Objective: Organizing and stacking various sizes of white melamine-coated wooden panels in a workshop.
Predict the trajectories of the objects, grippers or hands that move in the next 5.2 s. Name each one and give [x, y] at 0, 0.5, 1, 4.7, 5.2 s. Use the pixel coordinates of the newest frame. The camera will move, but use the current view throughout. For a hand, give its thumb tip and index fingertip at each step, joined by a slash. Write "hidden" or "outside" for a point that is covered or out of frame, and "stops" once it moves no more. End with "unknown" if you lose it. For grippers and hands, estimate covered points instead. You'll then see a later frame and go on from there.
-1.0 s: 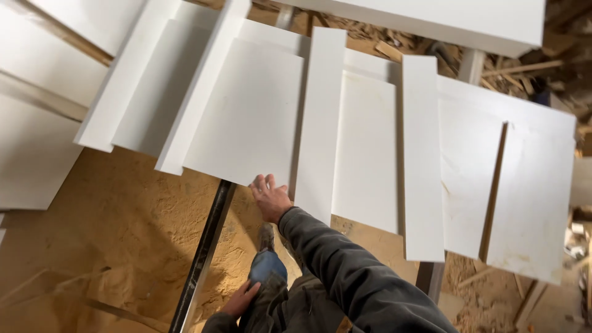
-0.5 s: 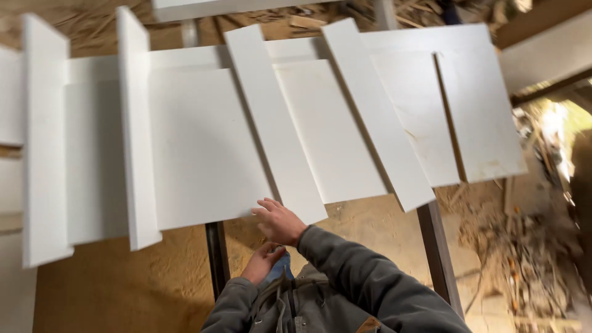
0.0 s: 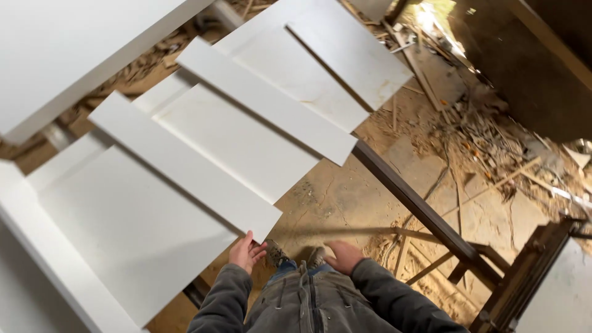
left hand: [249, 231]/[256, 235] [214, 258]/[220, 263] [276, 216]/[269, 209] [458, 83]/[447, 88] outside/[422, 4]
right hand: [323, 257]/[324, 243] [323, 298]/[324, 297] [333, 285]/[337, 283] unknown

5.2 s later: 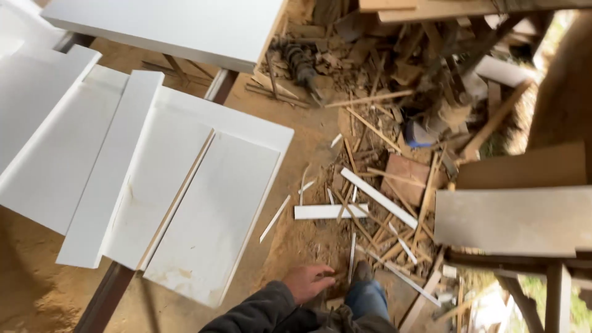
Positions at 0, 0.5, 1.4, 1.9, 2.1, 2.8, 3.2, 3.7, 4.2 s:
large rectangular white melamine panel: [171, 23] [171, 23] [171, 23] [182, 45] [180, 46] [184, 50] [198, 40] [197, 40] [216, 44]
left hand: [331, 283]/[332, 274] [340, 200]/[333, 196] [265, 64]/[253, 56] [266, 73]/[252, 62] [267, 73]/[253, 62] [270, 73]/[255, 61] [269, 77]/[242, 83] [261, 78]/[246, 83] [266, 79]/[250, 83]

